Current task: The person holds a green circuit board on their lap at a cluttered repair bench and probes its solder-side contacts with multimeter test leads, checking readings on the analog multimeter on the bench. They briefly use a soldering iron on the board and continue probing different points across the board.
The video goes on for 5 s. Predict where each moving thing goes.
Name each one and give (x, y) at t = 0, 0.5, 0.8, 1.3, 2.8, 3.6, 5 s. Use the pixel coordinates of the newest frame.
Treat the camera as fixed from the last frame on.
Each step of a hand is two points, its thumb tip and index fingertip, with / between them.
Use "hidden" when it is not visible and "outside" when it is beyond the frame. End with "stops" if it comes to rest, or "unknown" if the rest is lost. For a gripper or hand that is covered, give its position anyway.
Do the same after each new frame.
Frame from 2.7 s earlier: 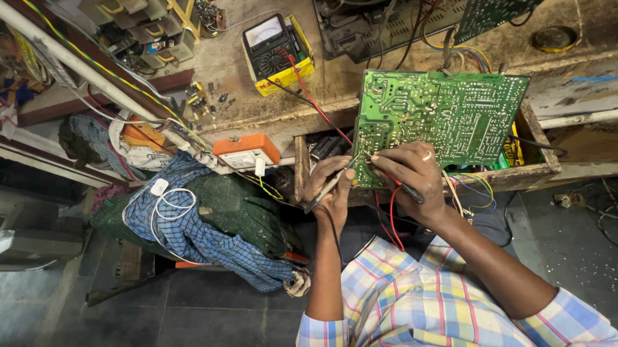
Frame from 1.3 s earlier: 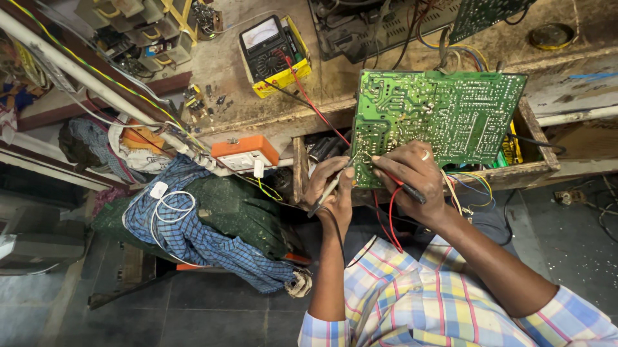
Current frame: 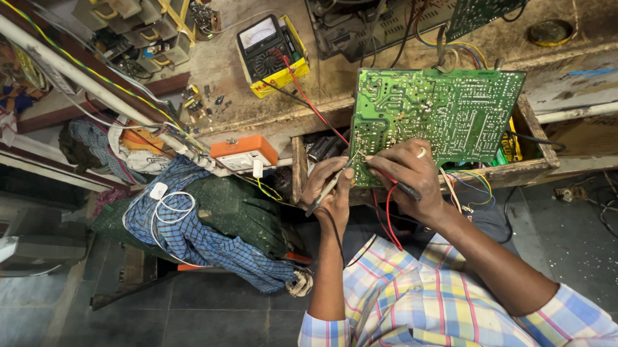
red multimeter probe: (394, 181) (395, 179) (398, 178) (397, 179) (398, 180) (396, 179) (410, 178)
right hand: (372, 172)/(370, 160) (375, 169)/(373, 157) (376, 168)/(376, 156) (375, 170)/(375, 158) (377, 168)/(376, 157) (376, 170)/(375, 157) (386, 168)/(387, 157)

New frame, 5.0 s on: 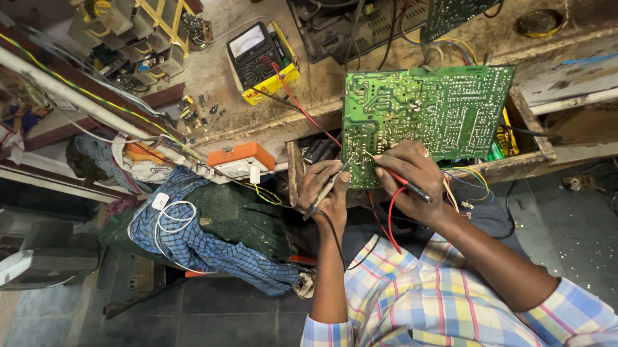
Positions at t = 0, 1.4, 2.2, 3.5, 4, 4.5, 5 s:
red multimeter probe: (402, 178) (402, 179) (401, 179) (393, 178) (389, 177) stops
grey multimeter probe with black lead: (326, 190) (323, 192) (324, 190) (322, 187) (319, 186) (320, 185) (321, 178)
left hand: (348, 174)/(341, 166) (345, 173)/(338, 166) (344, 174)/(337, 165) (340, 170)/(331, 163) (338, 169)/(329, 162) (337, 169)/(328, 162) (339, 161)/(331, 155)

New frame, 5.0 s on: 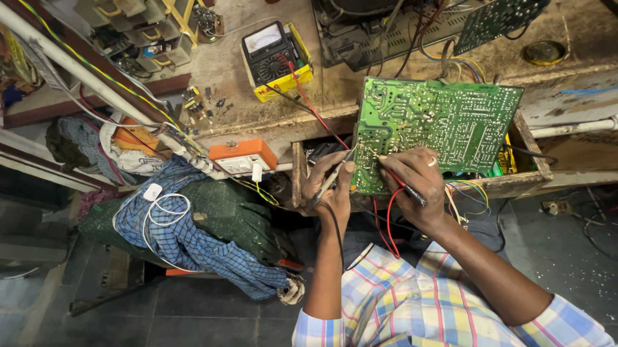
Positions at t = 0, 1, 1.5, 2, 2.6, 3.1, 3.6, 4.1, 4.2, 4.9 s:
grey multimeter probe with black lead: (331, 179) (332, 174) (326, 168) (259, 69) (262, 71) (258, 70) (257, 116) (330, 177) (329, 175) (329, 169)
left hand: (352, 164)/(343, 157) (354, 160)/(346, 151) (344, 151)/(341, 145) (271, 47)/(279, 46) (283, 48)/(292, 53) (264, 43)/(279, 36) (278, 98)/(279, 81) (354, 162)/(348, 149) (355, 160)/(349, 147) (359, 151)/(355, 140)

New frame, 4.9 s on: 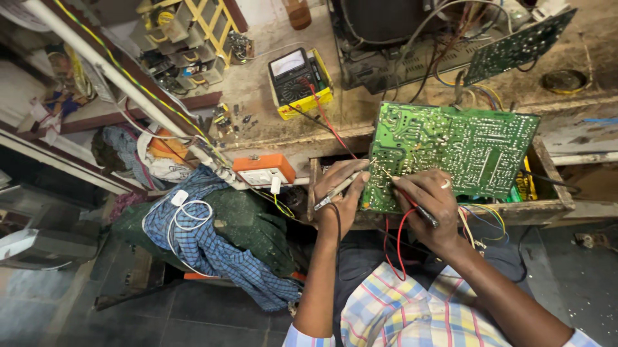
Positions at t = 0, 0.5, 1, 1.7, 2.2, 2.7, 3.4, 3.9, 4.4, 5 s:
left hand: (367, 173)/(364, 163) (367, 175)/(363, 164) (364, 178)/(361, 167) (364, 183)/(360, 172) stops

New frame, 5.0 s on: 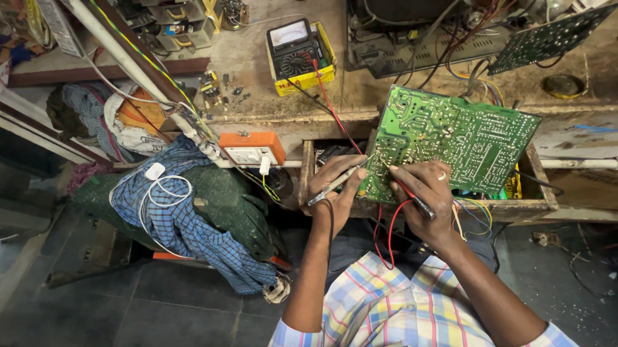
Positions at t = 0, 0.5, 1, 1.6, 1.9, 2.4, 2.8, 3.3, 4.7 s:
red multimeter probe: (410, 195) (411, 195) (410, 195) (412, 195) (412, 191) (400, 190) (403, 191) (404, 191) (425, 196)
grey multimeter probe with black lead: (334, 184) (359, 191) (357, 192) (360, 195) (353, 195) (348, 195) (347, 195) (348, 195) (339, 194)
left hand: (364, 170)/(362, 157) (373, 172)/(372, 160) (376, 171)/(373, 160) (376, 170)/(370, 160) (373, 173)/(366, 162) (369, 173)/(361, 161) (370, 173)/(362, 161) (369, 173)/(363, 161) (363, 177)/(360, 166)
right hand: (393, 184)/(394, 168) (393, 184)/(393, 168) (393, 184)/(394, 167) (394, 184)/(396, 166) (393, 176)/(395, 163) (387, 173)/(386, 162) (386, 174)/(386, 162) (387, 174)/(386, 162) (402, 179)/(403, 172)

